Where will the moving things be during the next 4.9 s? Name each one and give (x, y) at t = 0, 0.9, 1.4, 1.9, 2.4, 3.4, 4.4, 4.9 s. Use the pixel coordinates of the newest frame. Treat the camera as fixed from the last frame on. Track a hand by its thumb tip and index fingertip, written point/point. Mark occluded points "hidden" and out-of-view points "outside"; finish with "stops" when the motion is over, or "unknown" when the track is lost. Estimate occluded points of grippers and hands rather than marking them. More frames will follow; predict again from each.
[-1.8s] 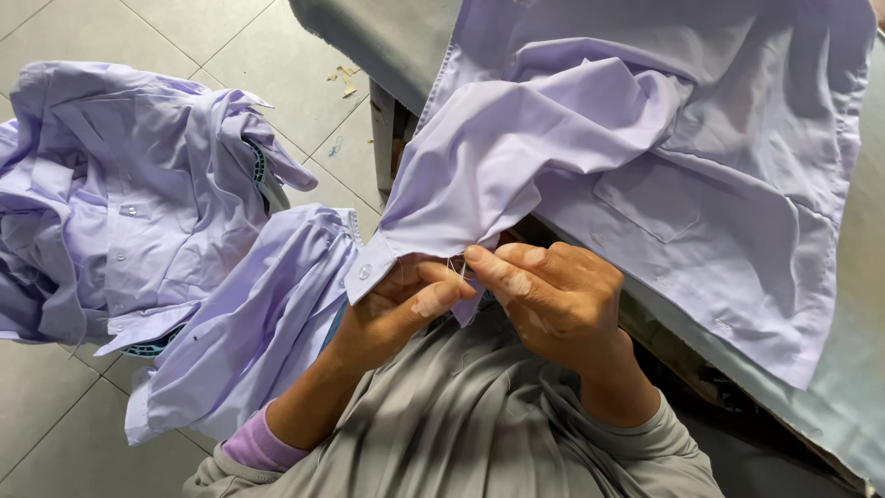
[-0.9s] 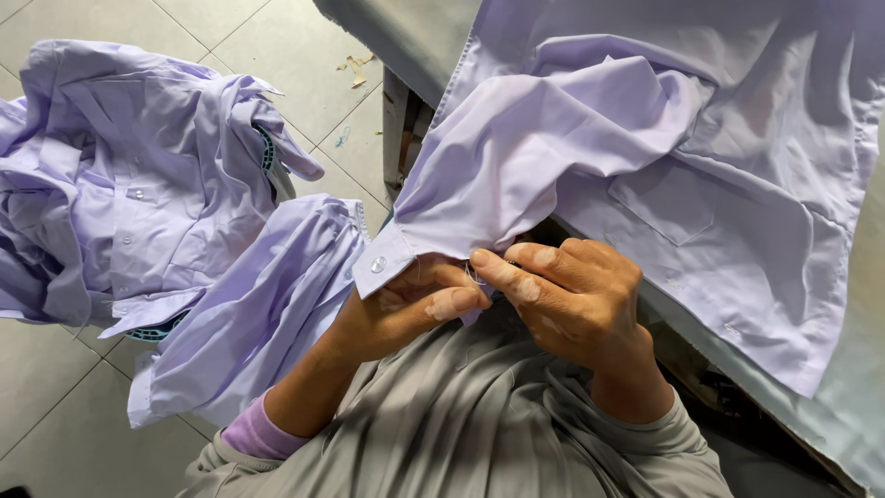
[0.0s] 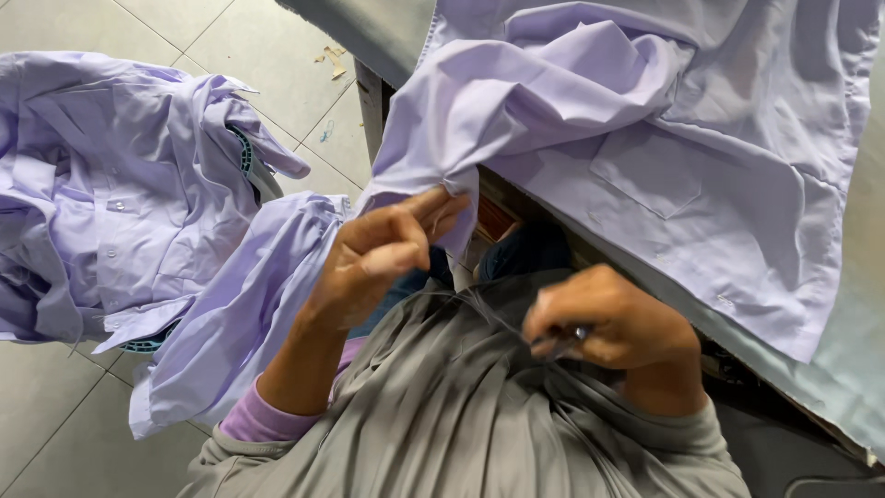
lavender long-sleeved shirt: (629, 111) (637, 115) (635, 113) (635, 113) (631, 107) (646, 119) (637, 131) (641, 130)
black thread snips: (567, 338) (553, 265) (547, 261) (545, 247) (567, 235) (582, 243) (624, 260) (636, 264)
left hand: (424, 257)/(431, 272) (451, 261)/(455, 172) (464, 247)/(444, 196) (472, 228)/(465, 185) (494, 225)/(492, 188) (556, 231)/(560, 226) (552, 261)/(554, 252) (551, 268)/(563, 248)
right hand: (527, 355)/(533, 356) (485, 262)/(495, 228) (479, 246)/(493, 225) (492, 251)/(499, 229) (514, 224)/(512, 217) (578, 260)/(595, 225) (590, 258)/(577, 262) (599, 271)/(584, 275)

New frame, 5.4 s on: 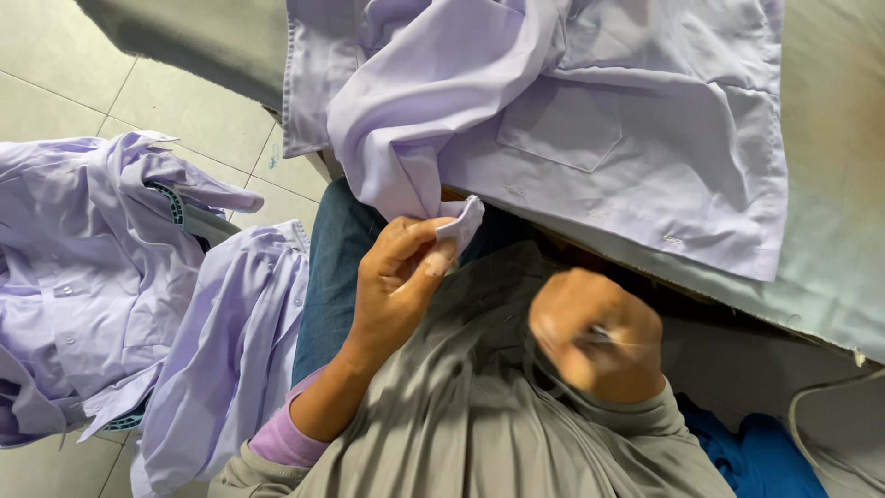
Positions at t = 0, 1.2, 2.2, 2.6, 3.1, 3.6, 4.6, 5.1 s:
black thread snips: (597, 335) (515, 245) (558, 255) (559, 233) (528, 248) (584, 328) (519, 198) (513, 259)
left hand: (448, 255)/(453, 229) (469, 255)/(477, 247) (469, 264)/(471, 261) (496, 349)/(463, 376) (455, 276)/(454, 261) (437, 267)/(433, 249) (481, 260)/(466, 231) (453, 265)/(444, 240)
right hand: (574, 308)/(562, 315) (505, 251)/(509, 263) (543, 275)/(515, 295) (517, 234)/(520, 237) (468, 252)/(473, 242) (546, 384)/(546, 374) (474, 220)/(481, 239) (471, 254)/(471, 238)

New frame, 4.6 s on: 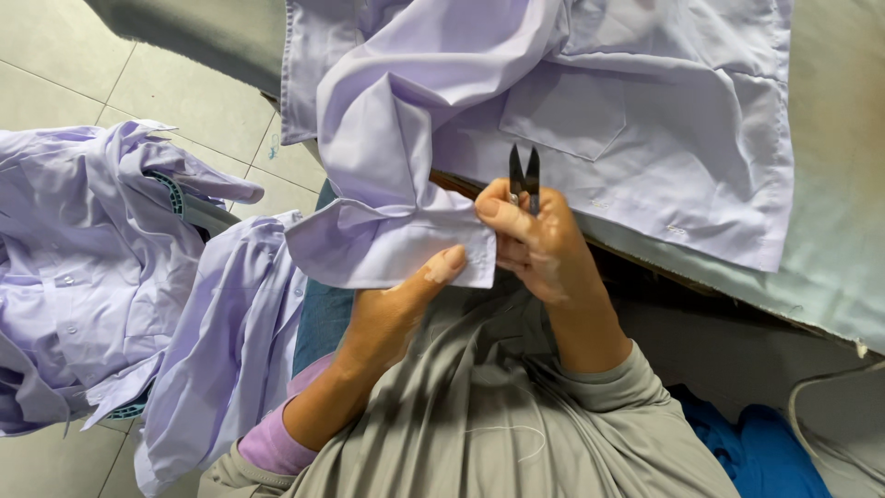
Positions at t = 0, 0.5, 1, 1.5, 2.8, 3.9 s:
black thread snips: (524, 187) (517, 249) (528, 254) (522, 245) (496, 273) (515, 188)
left hand: (486, 249)/(471, 220) (458, 255)/(448, 230) (436, 253)/(428, 243) (440, 257)/(428, 243) (464, 284)/(462, 267) (442, 232)/(437, 223)
right hand: (479, 209)/(486, 229) (475, 244)/(475, 228) (501, 271)/(495, 248) (510, 258)/(512, 240) (463, 277)/(463, 258) (473, 203)/(467, 195)

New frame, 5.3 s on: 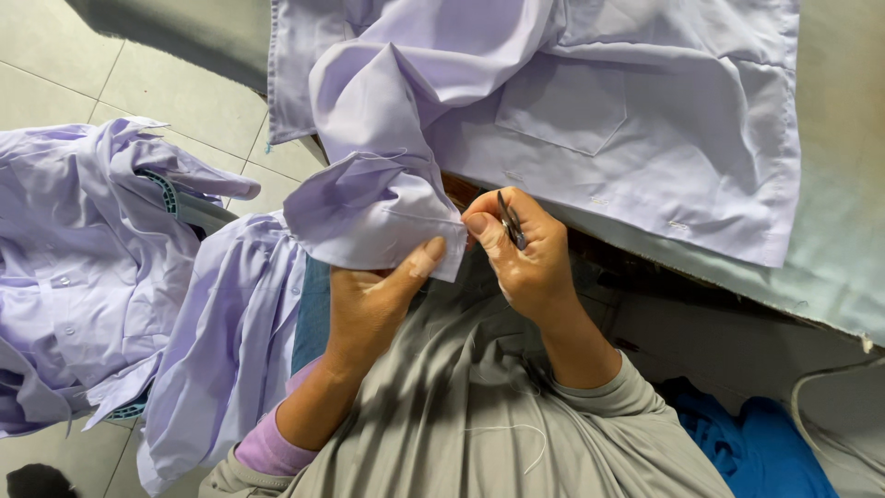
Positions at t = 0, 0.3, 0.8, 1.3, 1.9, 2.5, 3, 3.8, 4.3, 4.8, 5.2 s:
black thread snips: (512, 225) (548, 233) (507, 237) (484, 243) (479, 225) (505, 186) (517, 262) (536, 263) (552, 268) (501, 258) (496, 250)
left hand: (452, 257)/(420, 216) (444, 250)/(420, 219) (434, 248)/(414, 218) (442, 246)/(431, 220) (447, 262)/(424, 225) (460, 271)/(438, 227) (444, 279)/(434, 236) (455, 281)/(449, 240) (454, 254)/(449, 223) (462, 262)/(433, 215) (460, 273)/(431, 220)
right hand: (463, 220)/(459, 222) (498, 226)/(495, 230) (486, 267)/(477, 234) (474, 255)/(472, 247) (457, 227)/(463, 207) (482, 212)/(470, 208) (476, 236)/(474, 231) (499, 271)/(491, 278) (540, 295)/(514, 256) (487, 274)/(494, 247) (485, 265)/(492, 241)

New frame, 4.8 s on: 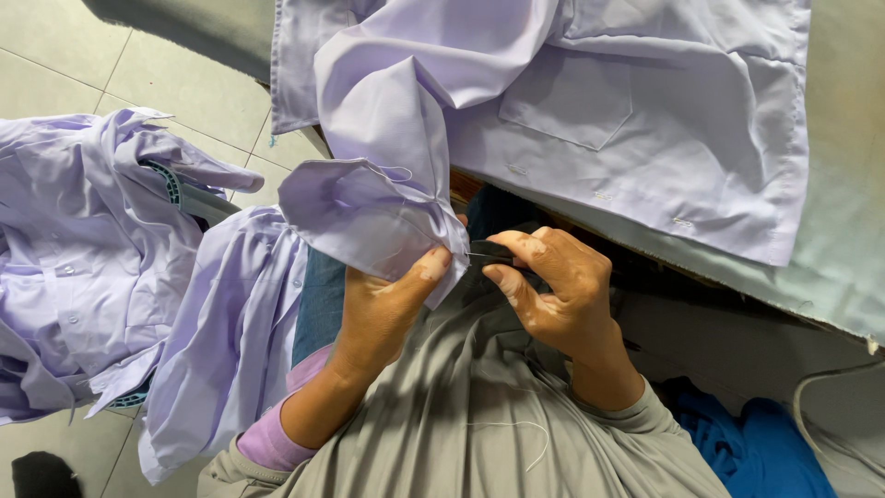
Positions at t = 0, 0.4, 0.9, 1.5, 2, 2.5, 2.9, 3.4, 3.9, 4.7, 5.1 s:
black thread snips: (499, 253) (494, 245) (490, 252) (512, 268) (535, 249) (531, 276) (481, 252) (474, 237) (519, 288) (516, 181) (519, 242)
left hand: (460, 258)/(431, 210) (458, 268)/(429, 215) (465, 264)/(445, 220) (477, 271)/(455, 230) (457, 265)/(445, 231) (451, 257)/(438, 229) (444, 247)/(430, 236) (448, 247)/(432, 236) (462, 205)/(434, 183) (470, 226)/(422, 192) (460, 251)/(407, 209)
right hand: (485, 269)/(492, 242) (483, 260)/(490, 236) (481, 267)/(486, 244) (467, 263)/(476, 254) (500, 288)/(497, 289) (510, 309)/(499, 263) (475, 265)/(482, 245) (471, 251)/(476, 237) (482, 300)/(479, 299) (484, 212)/(479, 208) (467, 253)/(469, 235)

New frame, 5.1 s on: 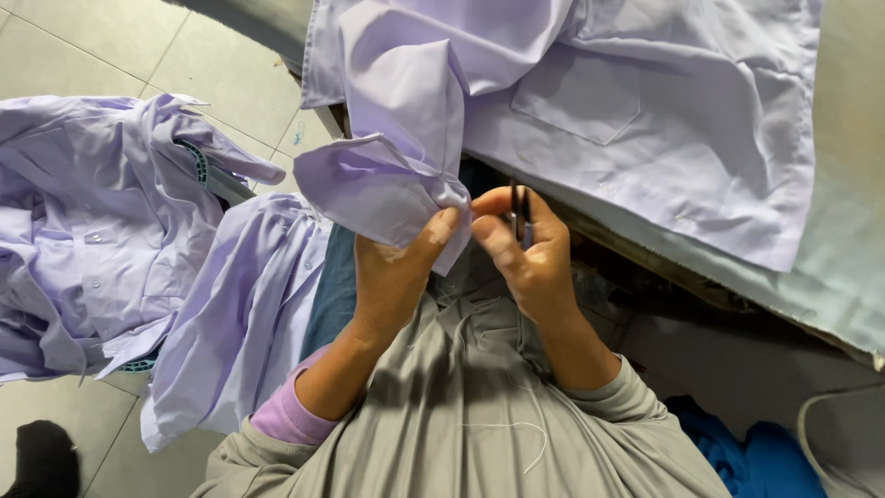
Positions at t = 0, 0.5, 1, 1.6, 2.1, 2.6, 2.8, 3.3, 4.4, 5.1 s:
lavender long-sleeved shirt: (539, 76) (528, 82) (530, 77) (523, 77) (526, 79) (518, 77) (518, 76) (517, 75) (521, 74) (524, 73)
black thread snips: (521, 219) (518, 255) (494, 214) (481, 197) (531, 226) (493, 212) (488, 219) (489, 216) (480, 207) (531, 247)
left hand: (465, 224)/(419, 185) (472, 235)/(443, 207) (464, 238)/(442, 212) (461, 239)/(440, 216) (452, 202)/(424, 186) (439, 210)/(416, 185) (441, 210)/(421, 189) (440, 208)/(420, 188) (459, 218)/(439, 189) (477, 210)/(444, 170)
right hand: (472, 226)/(475, 209) (483, 267)/(473, 250) (503, 233)/(497, 203) (496, 215)/(484, 191) (493, 226)/(490, 229) (479, 222)/(487, 202) (470, 236)/(476, 212) (474, 229)/(482, 207) (472, 215)/(474, 204) (488, 237)/(489, 237)

